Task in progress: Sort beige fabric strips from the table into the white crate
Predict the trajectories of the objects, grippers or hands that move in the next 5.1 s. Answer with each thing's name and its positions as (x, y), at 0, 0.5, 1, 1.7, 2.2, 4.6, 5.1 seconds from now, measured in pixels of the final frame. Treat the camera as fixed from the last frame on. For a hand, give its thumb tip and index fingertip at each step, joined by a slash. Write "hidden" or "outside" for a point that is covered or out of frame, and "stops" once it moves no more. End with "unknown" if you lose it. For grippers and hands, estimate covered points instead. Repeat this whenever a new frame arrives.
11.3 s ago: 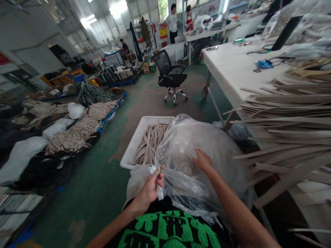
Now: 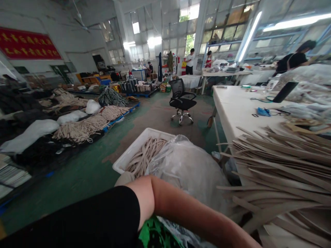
bunch of white backing strips: hidden (147, 167) (129, 176) (151, 166) (160, 178) hidden (168, 181)
single white backing strip: hidden hidden hidden (192, 156) (180, 155) hidden hidden

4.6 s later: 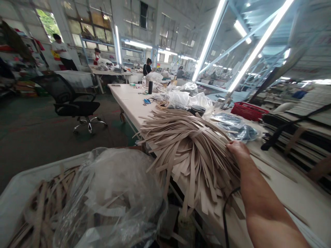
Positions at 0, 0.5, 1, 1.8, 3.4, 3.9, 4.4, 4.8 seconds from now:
bunch of white backing strips: hidden (93, 233) outside outside outside outside outside outside
beige fabric strip: (223, 136) (157, 129) (83, 237) (74, 219) outside outside outside outside
beige fabric strip: hidden hidden hidden (112, 226) (85, 239) (90, 239) (92, 237) (88, 227)
right hand: (226, 145)/(227, 147) (160, 139)/(161, 139) (109, 233)/(113, 233) (83, 218)/(86, 220) outside outside outside (63, 247)/(87, 247)

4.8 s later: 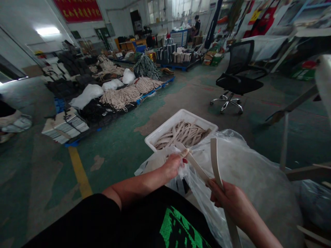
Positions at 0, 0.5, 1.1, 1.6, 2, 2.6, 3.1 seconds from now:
bunch of white backing strips: (168, 154) (170, 158) (174, 160) (175, 157) (175, 161) (190, 102) (164, 147)
beige fabric strip: (198, 167) (196, 163) (195, 167) (195, 163) (194, 164) (202, 103) (178, 141)
beige fabric strip: (220, 186) (222, 185) (210, 179) (212, 183) (209, 184) (228, 187) (220, 186)
left hand: (192, 151)/(190, 160) (191, 151)/(189, 162) (196, 157)/(195, 166) (195, 154)/(192, 162) (196, 159)/(192, 167) (209, 105)/(199, 110) (176, 149)/(171, 153)
right hand: (205, 176)/(209, 192) (208, 178)/(212, 192) (200, 166)/(202, 178) (199, 167)/(199, 180) (199, 169)/(198, 181) (220, 173)/(211, 174) (211, 174)/(204, 177)

